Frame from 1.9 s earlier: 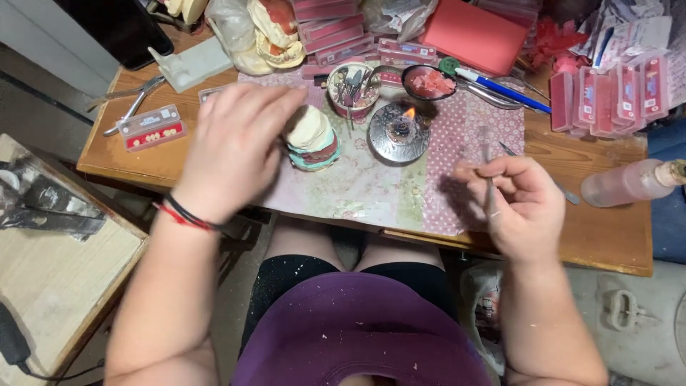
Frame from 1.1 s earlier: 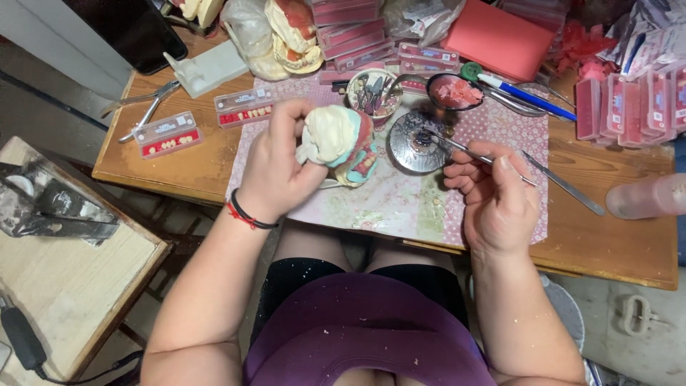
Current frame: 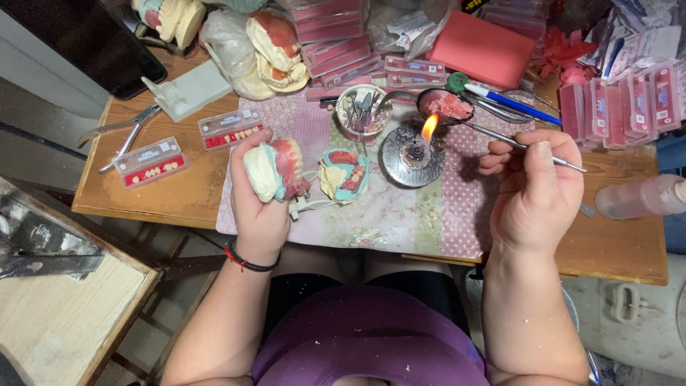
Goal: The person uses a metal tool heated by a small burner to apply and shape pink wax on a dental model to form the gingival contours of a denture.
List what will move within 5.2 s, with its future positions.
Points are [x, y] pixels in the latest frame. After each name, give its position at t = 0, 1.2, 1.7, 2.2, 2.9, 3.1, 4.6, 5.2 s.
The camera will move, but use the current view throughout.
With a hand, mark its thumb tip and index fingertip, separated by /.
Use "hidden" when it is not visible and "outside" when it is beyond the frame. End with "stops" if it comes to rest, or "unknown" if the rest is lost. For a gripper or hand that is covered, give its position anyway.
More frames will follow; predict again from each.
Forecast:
metal wax carving tool: [517, 145] [429, 198] [398, 215] [395, 211] [408, 217] [409, 217] [514, 160] [467, 180]
left hand: [295, 181]/[267, 139] [282, 167]/[256, 133] [281, 168]/[261, 133] [288, 188]/[270, 144] [285, 192]/[273, 145] [286, 192]/[273, 146] [291, 175]/[266, 134] [284, 172]/[260, 129]
right hand: [540, 142]/[526, 142] [456, 201]/[435, 195] [408, 227]/[396, 216] [408, 223]/[392, 211] [422, 224]/[407, 217] [422, 225]/[408, 218] [533, 200]/[523, 161] [475, 189]/[474, 185]

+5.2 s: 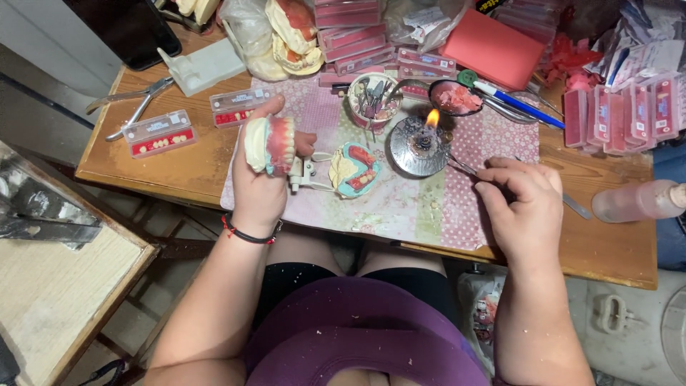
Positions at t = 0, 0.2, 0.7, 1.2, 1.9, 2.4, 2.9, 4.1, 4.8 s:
right hand: [481, 183]/[480, 179] [438, 210]/[435, 198] [408, 199]/[411, 195] [357, 185]/[356, 178] [358, 210]/[356, 188] [350, 203]/[348, 193] stops

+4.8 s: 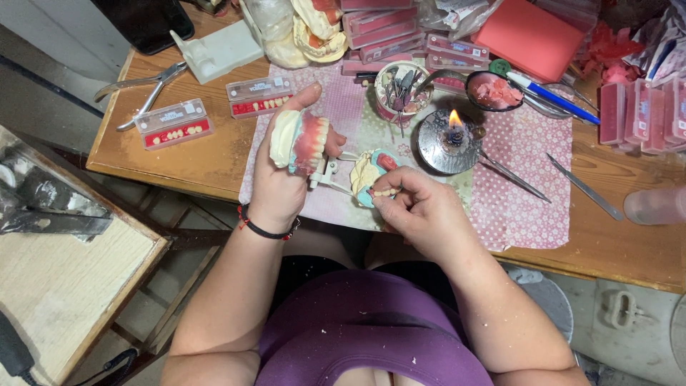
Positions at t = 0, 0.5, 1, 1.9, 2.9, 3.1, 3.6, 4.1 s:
dental models on hinged articulator: [326, 163] [325, 162] [329, 171] [374, 230] [365, 232] stops
metal wax carving tool: [514, 177] [514, 177] [565, 186] [553, 188] [491, 214] [490, 212] [485, 213] [473, 222]
left hand: [327, 144]/[310, 91] [334, 145]/[304, 87] [316, 142]/[256, 111] [423, 163]/[414, 128] [408, 178]/[406, 148] stops
right hand: [378, 202]/[376, 193] [485, 181]/[518, 148] [543, 188]/[523, 172] [529, 161]/[507, 154] [468, 207]/[453, 201] [468, 206]/[453, 200] [462, 200]/[443, 200] [448, 208]/[430, 205]

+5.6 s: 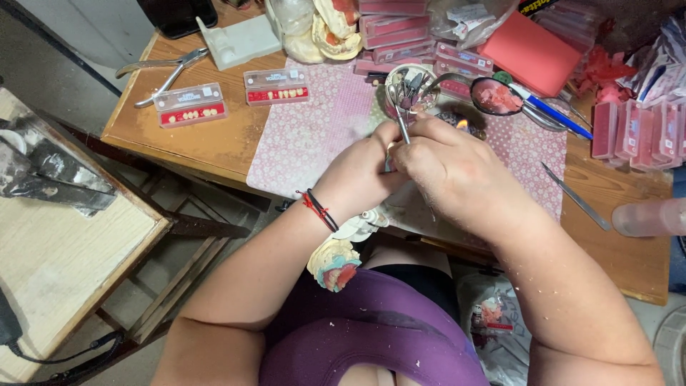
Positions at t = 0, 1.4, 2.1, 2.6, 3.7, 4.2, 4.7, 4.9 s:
dental models on hinged articulator: [356, 227] [357, 220] [358, 130] [325, 91] [338, 100] stops
metal wax carving tool: [404, 131] [604, 66] [497, 165] [494, 164] [501, 180] stops
left hand: [411, 172]/[397, 153] [407, 170]/[401, 144] [367, 53]/[348, 15] [334, 33]/outside [186, 54]/[186, 22] [164, 119]/[163, 111] [175, 110]/[169, 111] [167, 133]/[167, 132]
right hand: [411, 162]/[405, 157] [642, 44]/[636, 44] [521, 185]/[508, 168] [510, 180]/[510, 172] [520, 189]/[528, 219] [200, 206]/[179, 129] [196, 198]/[189, 120] [196, 197]/[189, 120]

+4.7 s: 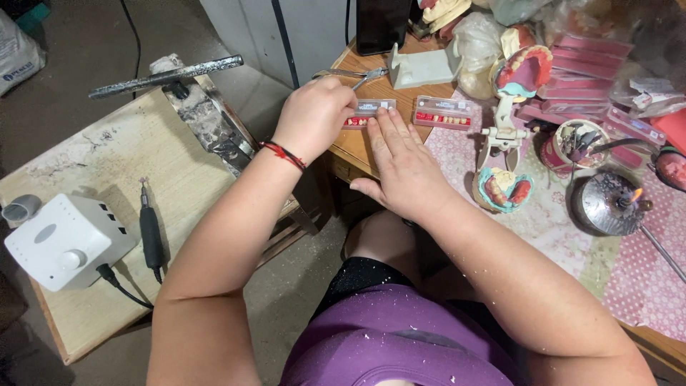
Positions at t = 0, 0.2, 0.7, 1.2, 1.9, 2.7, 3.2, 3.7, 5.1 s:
black rotary handpiece: [150, 232] [150, 232] [150, 232] [150, 232] [150, 232] [149, 223] [236, 245] [207, 189] [295, 244]
small denture tooth: hidden hidden [352, 125] [324, 193] [208, 276] [217, 283] [223, 287] hidden [242, 273]
left hand: [353, 111]/[348, 111] [347, 128]/[346, 127] [352, 138]/[347, 129] [323, 193]/[322, 188] [204, 280]/[198, 276] [167, 251]/[166, 248] [226, 286]/[219, 287] [107, 273]/[123, 253] [244, 272]/[238, 270]
right hand: [352, 189]/[371, 122] [353, 188]/[372, 123] [353, 187]/[375, 124] [342, 196]/[339, 157] [210, 276]/[210, 271] [255, 259]/[220, 234] [199, 231]/[193, 228] [149, 218]/[173, 216] [253, 276]/[287, 263]

